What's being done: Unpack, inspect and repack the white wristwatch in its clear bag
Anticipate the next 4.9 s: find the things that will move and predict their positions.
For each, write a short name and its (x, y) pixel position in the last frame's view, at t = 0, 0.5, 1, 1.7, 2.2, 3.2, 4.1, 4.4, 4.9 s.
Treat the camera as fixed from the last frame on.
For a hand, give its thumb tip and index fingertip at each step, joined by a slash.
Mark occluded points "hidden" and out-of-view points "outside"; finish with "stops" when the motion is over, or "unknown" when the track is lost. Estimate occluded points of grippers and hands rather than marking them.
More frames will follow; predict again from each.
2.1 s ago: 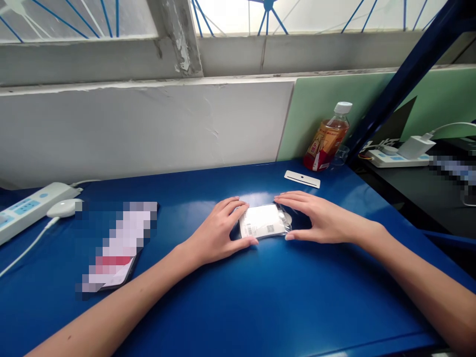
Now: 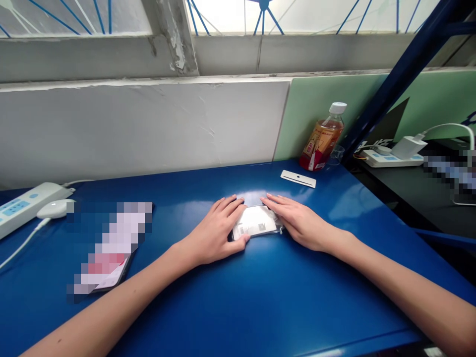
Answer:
clear plastic bag with white label: (257, 221) (254, 220) (254, 220) (252, 218) (250, 214) (256, 227) (266, 221) stops
white wristwatch: hidden hidden hidden (274, 211) (278, 207) (302, 199) (258, 187) stops
left hand: (247, 237)/(250, 210) (240, 234)/(244, 209) (253, 235)/(246, 210) (251, 233)/(244, 205) (250, 226)/(246, 207) (259, 245)/(252, 217) (268, 210)/(280, 220) (266, 209)/(280, 222) (262, 212)/(279, 230)
right hand: (281, 217)/(260, 202) (277, 217)/(268, 210) (268, 230)/(260, 220) (281, 221)/(272, 206) (282, 213)/(274, 205) (295, 186)/(276, 181) (260, 168)/(235, 180) (260, 170)/(238, 179) (270, 158)/(239, 182)

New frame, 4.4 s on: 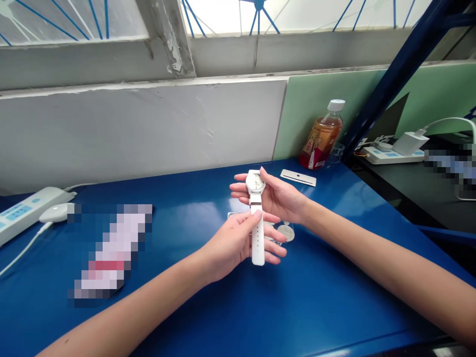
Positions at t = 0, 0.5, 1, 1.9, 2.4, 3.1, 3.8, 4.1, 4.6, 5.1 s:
white wristwatch: (255, 185) (254, 186) (257, 184) (256, 186) (257, 185) (276, 163) (256, 196) (258, 198) stops
left hand: (265, 209)/(280, 221) (261, 212)/(279, 229) (262, 210)/(280, 227) (263, 217)/(279, 224) (263, 214)/(278, 222) (256, 210)/(289, 243) (265, 208)/(279, 223) (266, 209)/(277, 222) (270, 213)/(282, 227) (266, 211)/(280, 226)
right hand: (259, 169)/(237, 178) (269, 157)/(238, 182) (260, 171)/(237, 182) (271, 159)/(236, 183) (260, 172)/(237, 180) (283, 151)/(267, 147) (255, 177)/(237, 180) (269, 156)/(237, 172) (269, 156)/(235, 176) (275, 151)/(238, 178)

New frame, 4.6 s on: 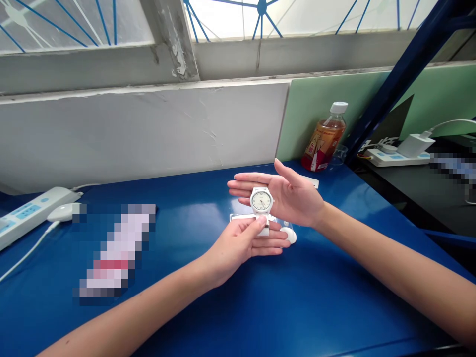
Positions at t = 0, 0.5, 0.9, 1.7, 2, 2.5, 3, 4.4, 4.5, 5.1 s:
clear plastic bag with white label: (268, 222) (268, 222) (268, 222) (268, 222) (268, 222) (268, 222) (261, 232) (256, 223) stops
white wristwatch: (261, 201) (262, 202) (262, 202) (261, 198) (244, 183) (259, 215) (275, 207) (273, 216) (273, 216) (269, 218)
left hand: (272, 215)/(283, 229) (268, 213)/(282, 228) (270, 214)/(283, 230) (268, 210)/(277, 223) (247, 199)/(250, 205) (255, 224)/(259, 209) (268, 250)/(263, 214) (259, 236)/(254, 212) stops
right hand: (270, 159)/(237, 179) (277, 154)/(239, 180) (274, 158)/(239, 179) (272, 158)/(240, 177) (267, 164)/(253, 166) (271, 218)/(263, 208) (288, 199)/(280, 198) (278, 224)/(270, 218) stops

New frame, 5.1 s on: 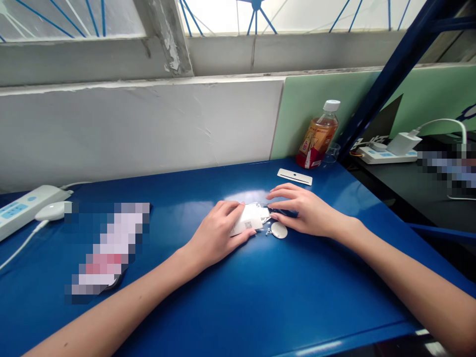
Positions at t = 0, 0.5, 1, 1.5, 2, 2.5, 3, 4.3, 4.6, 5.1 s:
right hand: (273, 216)/(266, 213) (273, 229)/(261, 224) (275, 234)/(258, 224) (273, 213)/(264, 211) (266, 226)/(253, 215) (266, 224)/(257, 214) (265, 224)/(257, 212) (253, 252)/(254, 209) stops

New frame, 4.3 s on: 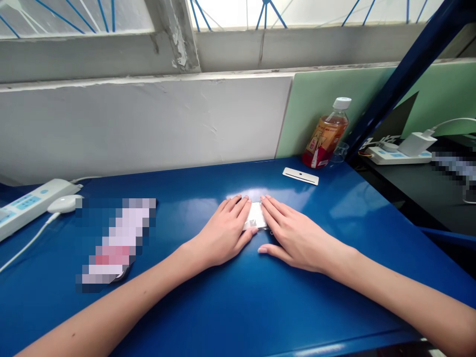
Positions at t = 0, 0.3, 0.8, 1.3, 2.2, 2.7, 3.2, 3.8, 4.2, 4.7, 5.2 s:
left hand: (257, 230)/(253, 204) (257, 228)/(254, 204) (257, 228)/(254, 204) (256, 228)/(253, 204) (259, 229)/(255, 206) (259, 229)/(260, 208) (259, 229)/(256, 204) (258, 230)/(257, 205) (258, 229)/(256, 205) (259, 230)/(257, 204) (258, 232)/(264, 204)
right hand: (257, 250)/(259, 207) (259, 248)/(259, 209) (260, 249)/(257, 209) (261, 262)/(257, 210) (265, 246)/(258, 227) (263, 252)/(261, 233) (270, 225)/(267, 223) (273, 227)/(260, 226) (272, 232)/(257, 224) (272, 232)/(261, 222) (276, 220)/(263, 212)

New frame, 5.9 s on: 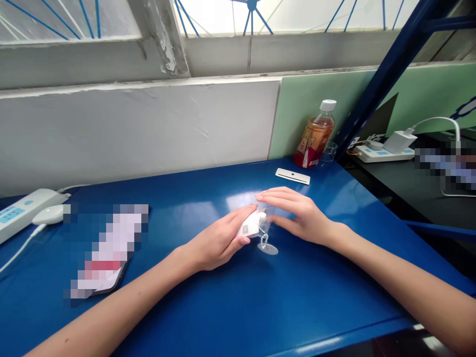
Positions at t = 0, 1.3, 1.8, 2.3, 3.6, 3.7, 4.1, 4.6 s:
left hand: (249, 241)/(260, 206) (258, 246)/(253, 205) (258, 243)/(252, 205) (258, 245)/(245, 204) (252, 234)/(249, 205) (252, 235)/(249, 206) (250, 231)/(243, 204) (242, 244)/(233, 207)
right hand: (270, 218)/(255, 207) (269, 250)/(256, 202) (268, 248)/(256, 201) (270, 246)/(256, 199) (268, 231)/(256, 204) (269, 232)/(257, 207) (269, 232)/(256, 206) (269, 238)/(258, 210)

